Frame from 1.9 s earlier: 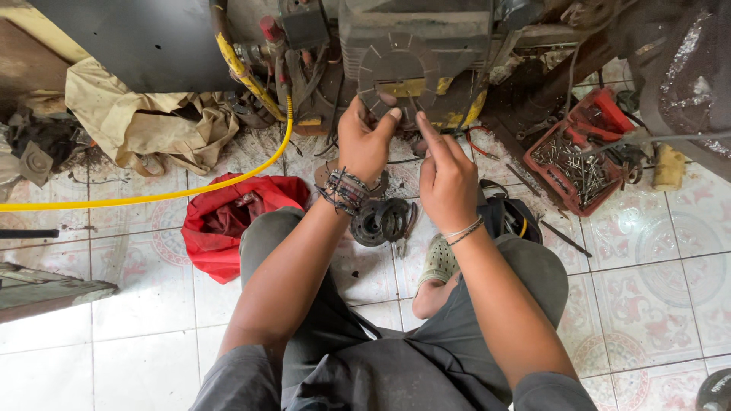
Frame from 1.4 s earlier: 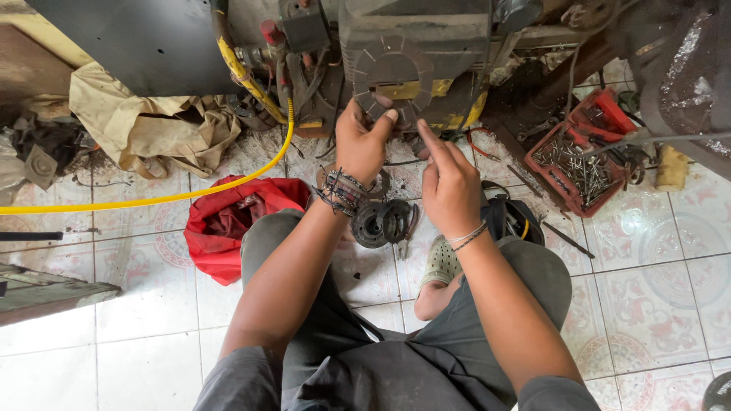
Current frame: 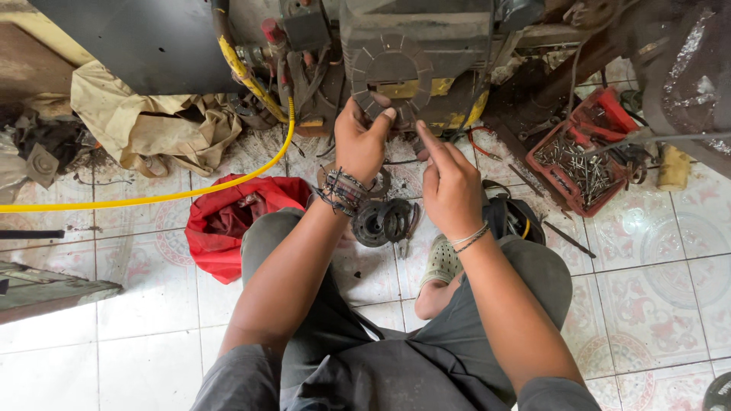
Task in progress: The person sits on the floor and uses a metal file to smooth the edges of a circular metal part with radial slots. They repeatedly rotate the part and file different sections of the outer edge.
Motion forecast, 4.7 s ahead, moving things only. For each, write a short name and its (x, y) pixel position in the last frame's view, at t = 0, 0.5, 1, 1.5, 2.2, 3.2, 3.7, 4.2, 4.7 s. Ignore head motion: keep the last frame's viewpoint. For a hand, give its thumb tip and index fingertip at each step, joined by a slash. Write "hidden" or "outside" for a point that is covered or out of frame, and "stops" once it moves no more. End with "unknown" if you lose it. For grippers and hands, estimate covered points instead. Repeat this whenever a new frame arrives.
slotted metal ring: (392, 78) (398, 82) (393, 77) (398, 73) (398, 75) (382, 72) (381, 73) (374, 70) (375, 64)
thin orange and black metal filing blade: (419, 122) (423, 122) (446, 122) (449, 119) (443, 116) (442, 120) (426, 125) (416, 126) (415, 127)
right hand: (439, 158)/(419, 123) (440, 155)/(422, 120) (446, 154)/(450, 118) (453, 144)/(452, 107) (446, 145)/(443, 105) (449, 152)/(446, 112) (439, 154)/(422, 123) (435, 157)/(417, 126) (434, 161)/(417, 125)

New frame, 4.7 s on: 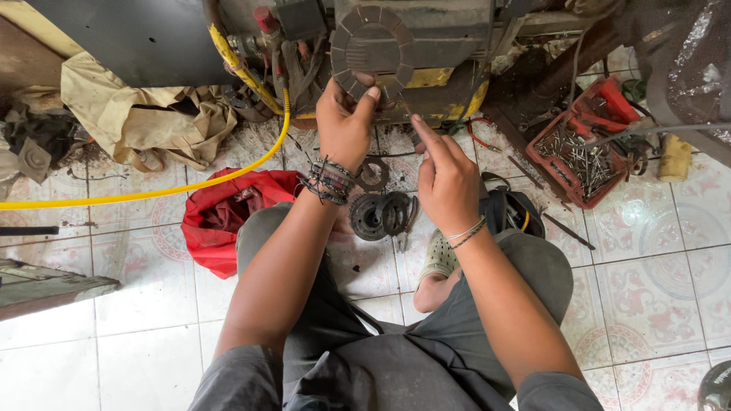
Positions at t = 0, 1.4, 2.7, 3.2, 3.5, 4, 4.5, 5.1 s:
slotted metal ring: (372, 53) (372, 54) (388, 61) (393, 66) (389, 62) (393, 66) (384, 62) (394, 66)
thin orange and black metal filing blade: (415, 119) (443, 111) (419, 115) stops
left hand: (373, 89)/(369, 84) (373, 88)/(367, 86) (388, 99)/(384, 93) (385, 102)/(383, 93) (387, 100)/(386, 90) (386, 103)/(386, 93) (378, 97)/(376, 88) (386, 102)/(384, 93)
right hand: (434, 154)/(416, 117) (447, 138)/(448, 105) (435, 150)/(417, 113) stops

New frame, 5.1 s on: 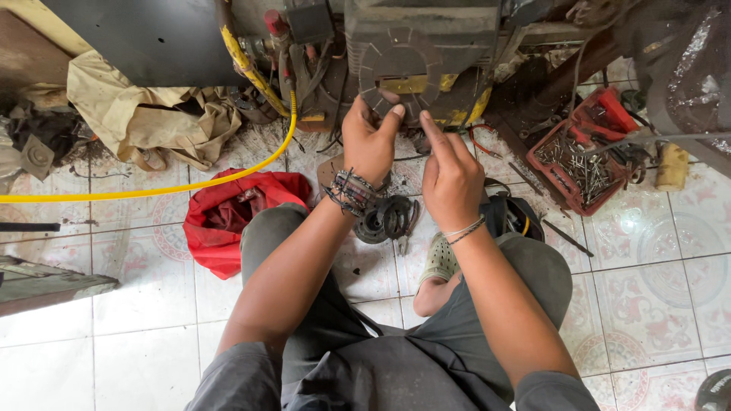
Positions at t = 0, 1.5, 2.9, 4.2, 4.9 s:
slotted metal ring: (400, 71) (394, 70) (388, 69) (377, 68) (380, 63)
left hand: (391, 106)/(390, 96) (385, 105)/(386, 97) (376, 103)/(378, 94) (377, 99)/(377, 92) (380, 96)/(382, 89)

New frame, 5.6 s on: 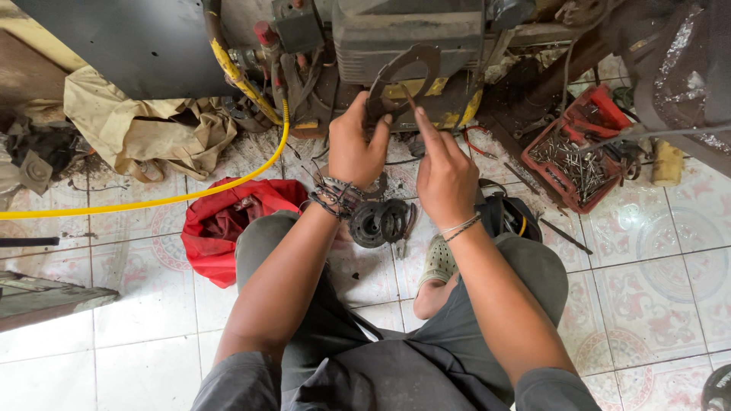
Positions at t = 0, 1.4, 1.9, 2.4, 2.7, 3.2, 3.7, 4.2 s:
slotted metal ring: (403, 85) (365, 69) (372, 74) (374, 74) (380, 80) (376, 76) (379, 79) (369, 73)
thin orange and black metal filing blade: (419, 114) (407, 126) (408, 123) (406, 118) (408, 118) (408, 121) (409, 118) (408, 124)
left hand: (383, 112)/(388, 99) (367, 104)/(368, 94) (372, 106)/(375, 97) (371, 108)/(372, 98) (378, 112)/(379, 102) (370, 110)/(371, 99) (374, 113)/(375, 102) (367, 107)/(370, 96)
right hand: (436, 147)/(421, 109) (429, 160)/(406, 123) (432, 157)/(406, 122) (428, 152)/(404, 117) (429, 153)/(406, 117) (429, 156)/(406, 120) (430, 152)/(407, 116) (430, 157)/(406, 122)

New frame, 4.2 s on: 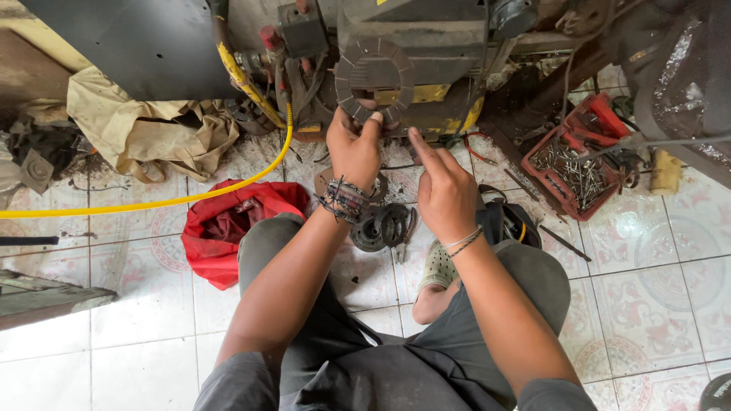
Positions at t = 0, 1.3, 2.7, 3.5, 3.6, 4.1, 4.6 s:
slotted metal ring: (375, 81) (371, 80) (376, 84) (368, 76) (372, 78) (387, 93) (391, 96)
thin orange and black metal filing blade: (412, 131) (411, 134) (410, 129) (426, 135) (433, 135) stops
left hand: (372, 114)/(375, 103) (371, 113)/(374, 104) (372, 116)/(373, 105) (370, 112)/(369, 102) (369, 109)/(371, 100) (380, 117)/(386, 109) (385, 121)/(389, 113)
right hand: (434, 164)/(411, 130) (435, 166)/(410, 133) (433, 163)/(408, 129) (436, 163)/(422, 127) (441, 163)/(429, 128) (439, 159)/(435, 121) (440, 161)/(434, 122)

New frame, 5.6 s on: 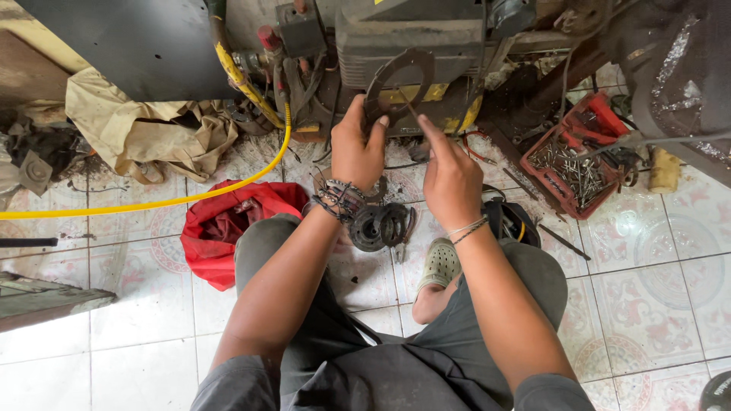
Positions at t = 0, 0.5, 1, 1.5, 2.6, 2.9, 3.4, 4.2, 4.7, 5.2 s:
slotted metal ring: (400, 88) (378, 82) (395, 94) (405, 101) (393, 102) (393, 101) (380, 92) (360, 80) (379, 83) (400, 87)
thin orange and black metal filing blade: (419, 119) (422, 133) (422, 132) (423, 127) (413, 125) (414, 124) (412, 128) (417, 129) (438, 127) (462, 129)
left hand: (378, 115)/(382, 101) (375, 112)/(376, 102) (386, 123)/(388, 112) (395, 129)/(397, 119) (389, 129)/(387, 117) (387, 127)/(384, 116) (373, 121)/(371, 111) (361, 108)/(359, 96) (365, 110)/(375, 100) (377, 117)/(387, 107)
right hand: (442, 151)/(422, 117) (435, 160)/(420, 123) (436, 157)/(422, 120) (436, 158)/(423, 120) (429, 154)/(412, 116) (432, 154)/(416, 117) (429, 157)/(411, 122) (431, 158)/(417, 125) (441, 156)/(441, 127) (445, 150)/(446, 129)

